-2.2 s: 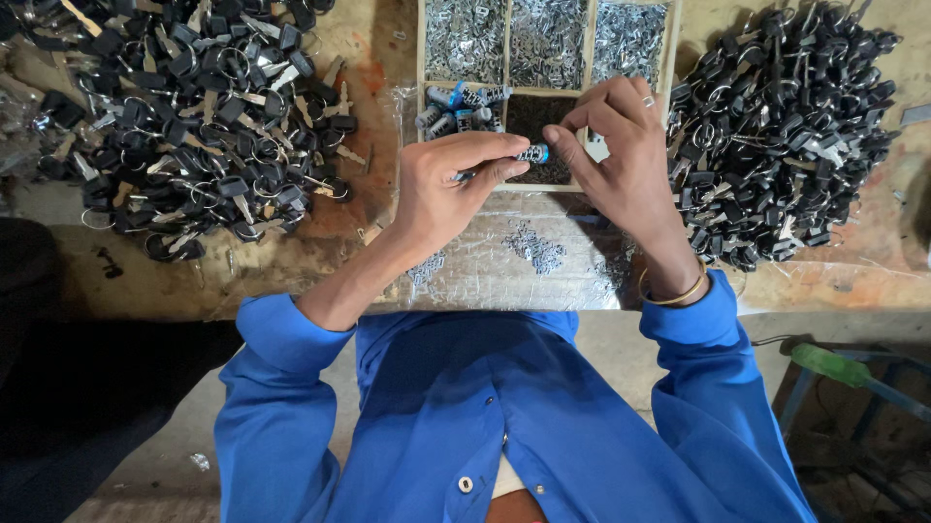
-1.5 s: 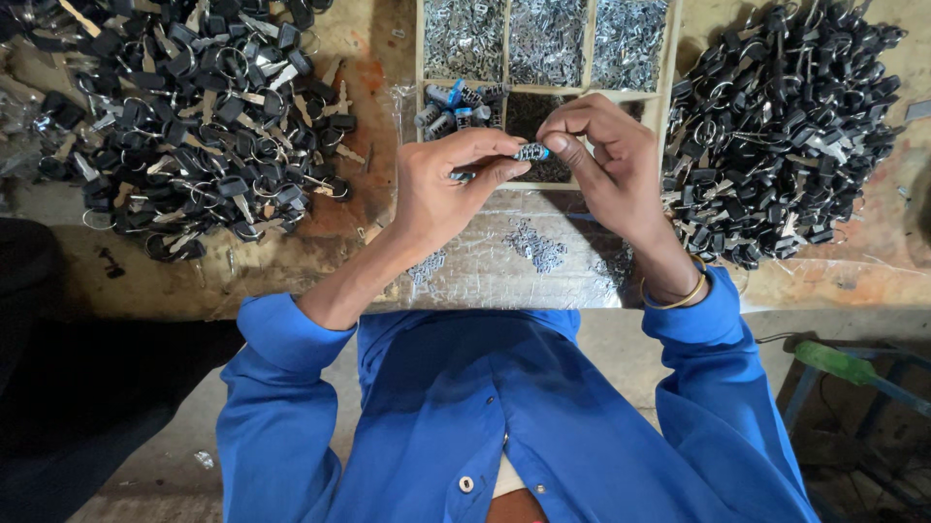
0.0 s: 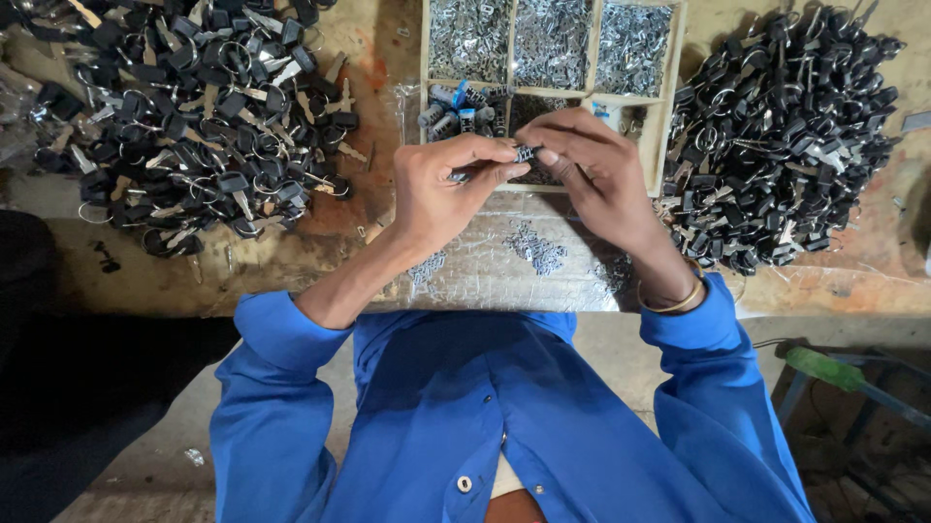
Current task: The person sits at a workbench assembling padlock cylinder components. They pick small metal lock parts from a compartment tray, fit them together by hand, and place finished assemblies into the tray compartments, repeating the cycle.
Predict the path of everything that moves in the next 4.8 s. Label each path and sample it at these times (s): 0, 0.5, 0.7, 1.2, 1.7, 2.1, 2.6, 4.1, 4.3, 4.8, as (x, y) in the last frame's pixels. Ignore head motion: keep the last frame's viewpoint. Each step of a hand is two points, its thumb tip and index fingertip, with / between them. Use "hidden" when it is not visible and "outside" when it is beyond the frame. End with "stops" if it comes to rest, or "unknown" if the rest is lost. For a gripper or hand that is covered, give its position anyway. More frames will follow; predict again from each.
blue-capped lock cylinder: (525, 153) (532, 149) (530, 149) (526, 156) (531, 154) (527, 146) (476, 241) (493, 298) stops
left hand: (515, 165)/(510, 150) (516, 165)/(513, 148) (515, 165)/(512, 149) (517, 167)/(514, 151) (514, 164)/(513, 150) (513, 159)/(505, 142) (467, 256)/(456, 236) (489, 310)/(479, 296) stops
right hand: (543, 153)/(529, 134) (559, 131)/(564, 124) (561, 130)/(569, 124) (542, 150)/(541, 138) (607, 133)/(594, 101) (601, 233)/(603, 217) (520, 312)/(540, 287) (537, 308)/(548, 286) (533, 316)/(534, 310) (509, 303)/(527, 289)

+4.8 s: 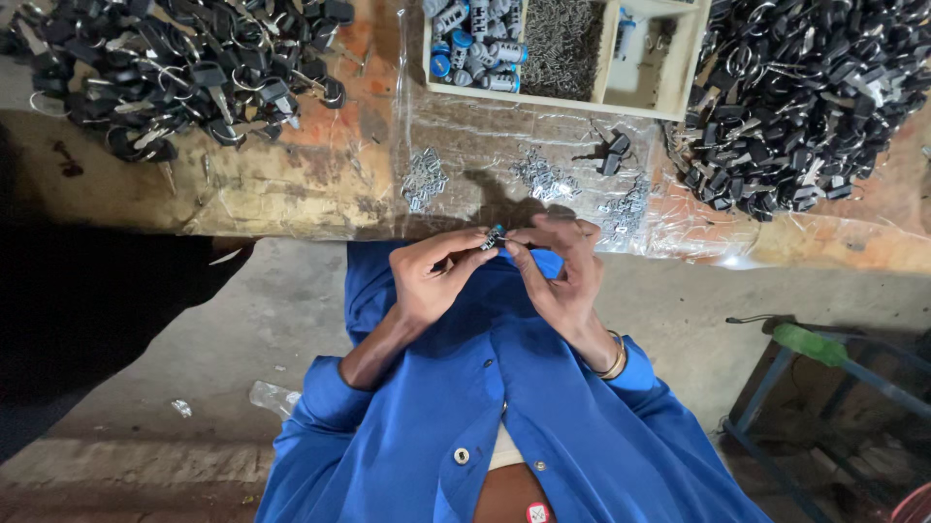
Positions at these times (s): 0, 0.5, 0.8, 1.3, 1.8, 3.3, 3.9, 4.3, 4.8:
blue-capped lock cylinder: (493, 237) (442, 233) (431, 232) (493, 239) (495, 242) (500, 245) (493, 239) stops
left hand: (487, 253)/(479, 235) (439, 250)/(426, 238) (427, 247)/(416, 235) (489, 255)/(481, 238) (488, 254)/(481, 240) (491, 259)/(486, 246) (481, 250)/(478, 235) (485, 253)/(485, 243) (484, 252)/(476, 238)
right hand: (510, 245)/(530, 230) (467, 254)/(462, 220) (467, 259)/(465, 248) (512, 248)/(522, 241) (510, 249)/(509, 230) (572, 243)/(595, 216) (510, 257)/(514, 247) (506, 259)/(515, 250) (529, 253)/(544, 226)

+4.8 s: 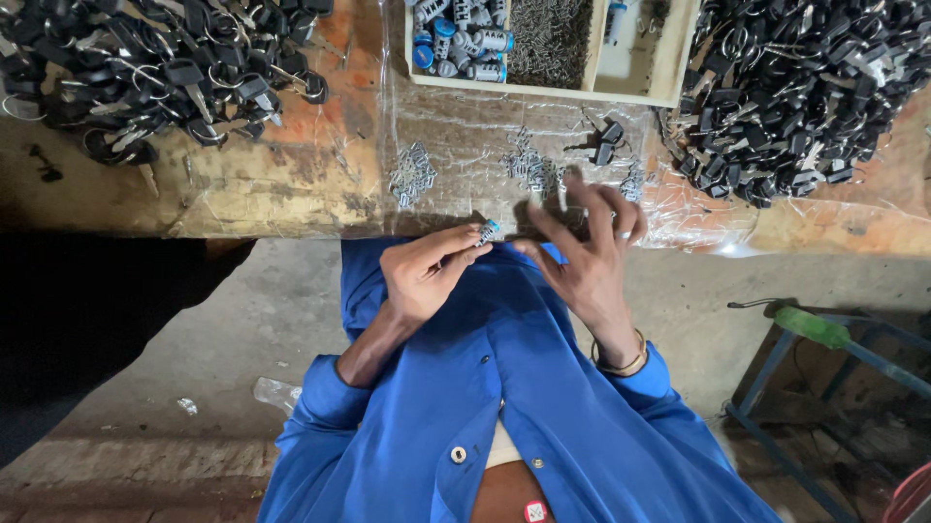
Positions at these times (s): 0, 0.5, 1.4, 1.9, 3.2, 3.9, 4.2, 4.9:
blue-capped lock cylinder: (486, 232) (488, 230) (499, 255) (496, 242) hidden hidden hidden hidden
black-headed keys on a ring: (604, 141) (604, 141) (604, 141) (623, 197) hidden hidden hidden hidden
black-headed keys on a ring: hidden hidden hidden hidden hidden (726, 118) (657, 145) (605, 159)
left hand: (479, 247)/(470, 232) (480, 246)/(474, 230) (489, 263)/(491, 248) (485, 243)/(454, 247) (509, 259)/(502, 240) (583, 97)/(575, 76) (590, 28)/(593, 26) (627, 22)/(626, 17)
right hand: (524, 246)/(538, 218) (502, 246)/(535, 221) (505, 268)/(506, 246) (606, 203)/(633, 189) outside (744, 111)/(747, 108) (674, 148)/(674, 139) (611, 172)/(607, 156)

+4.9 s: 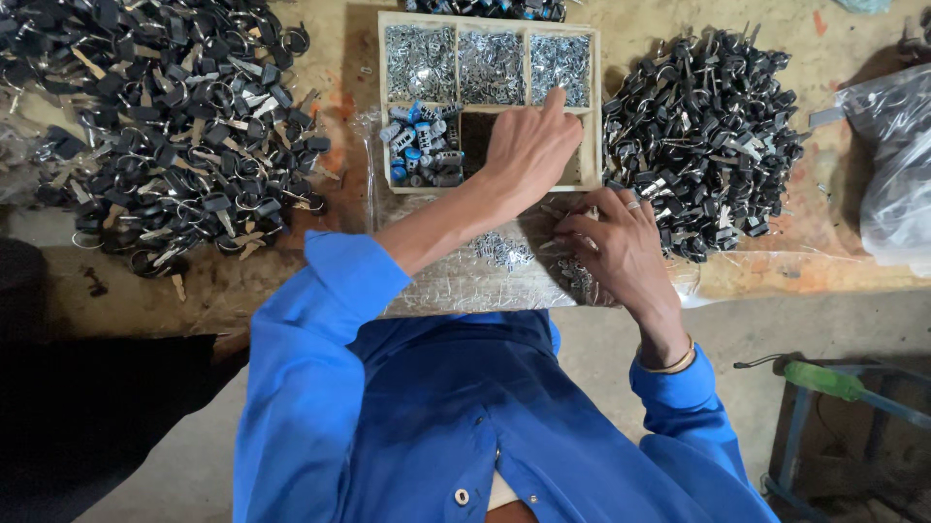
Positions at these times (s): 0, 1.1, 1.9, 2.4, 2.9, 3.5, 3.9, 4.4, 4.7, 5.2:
blue-capped lock cylinder: hidden (476, 154) (478, 165) (478, 163) (476, 167) (476, 169) (482, 158) (488, 167) stops
left hand: (559, 129)/(557, 127) (471, 170)/(468, 146) (478, 179)/(471, 158) (476, 179)/(470, 160) (477, 179)/(471, 161) (478, 183)/(471, 164) (472, 176)/(470, 158) (474, 179)/(477, 159) (476, 180)/(473, 164) (475, 180)/(472, 164)
right hand: (570, 243)/(563, 230) (509, 150)/(518, 137) (491, 163)/(483, 153) (496, 164)/(491, 153) (489, 167)/(486, 156) (489, 166)/(483, 157) (507, 141)/(506, 126) (505, 149)/(499, 140) (495, 168)/(486, 160) (495, 175)/(484, 160)

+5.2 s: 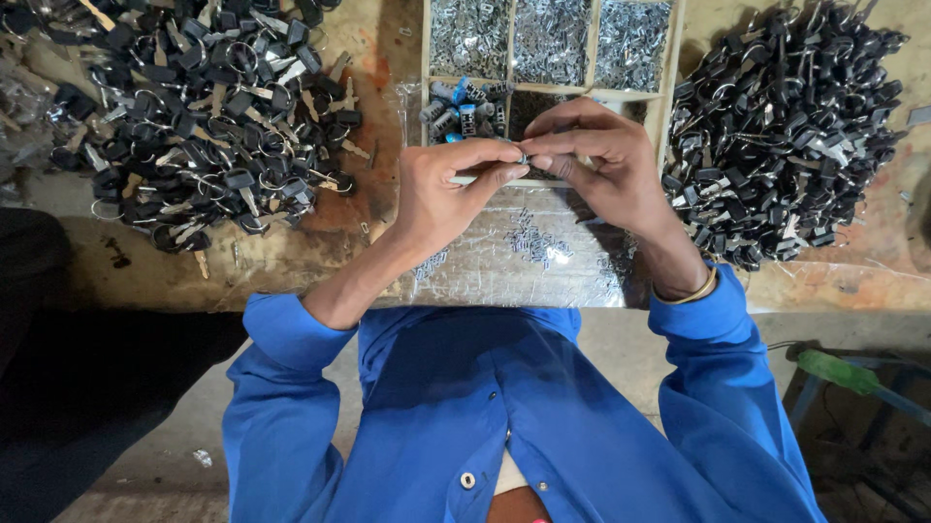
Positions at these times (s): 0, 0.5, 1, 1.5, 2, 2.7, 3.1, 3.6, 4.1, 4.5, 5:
blue-capped lock cylinder: (525, 157) (528, 156) (534, 150) (531, 148) (530, 149) (531, 151) (530, 151) (526, 145) (510, 165) (487, 284) (505, 293)
left hand: (516, 167)/(514, 149) (515, 166)/(514, 148) (515, 162)/(515, 146) (514, 161)/(513, 143) (515, 162)/(514, 144) (515, 165)/(514, 147) (514, 166)/(511, 150) (511, 159)/(507, 142) (494, 177)/(489, 157) (478, 294)/(469, 277) (498, 310)/(493, 290)
right hand: (538, 162)/(530, 147) (545, 158)/(536, 144) (558, 143)/(548, 123) (556, 138)/(564, 127) (551, 144)/(549, 129) (551, 146)/(546, 136) (543, 143)/(536, 138) (605, 138)/(603, 103) (594, 251)/(606, 231) (554, 314)/(554, 305) (533, 304)/(531, 295)

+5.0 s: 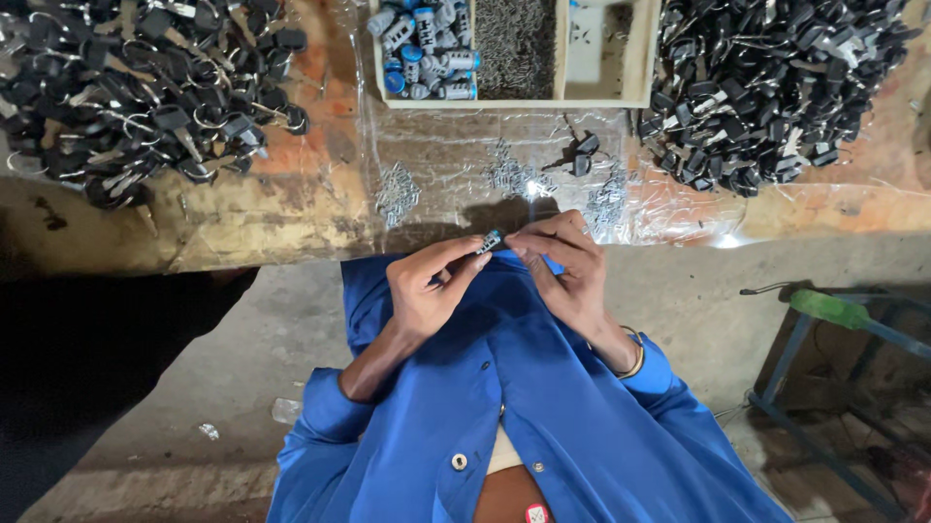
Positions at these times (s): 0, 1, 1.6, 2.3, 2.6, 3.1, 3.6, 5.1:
right hand: (518, 251)/(516, 240) (519, 260)/(521, 238) (515, 256)/(512, 245) (502, 248)/(507, 241) (508, 251)/(508, 241) (505, 261)/(512, 251) (543, 260)/(548, 237) (519, 263)/(521, 253)

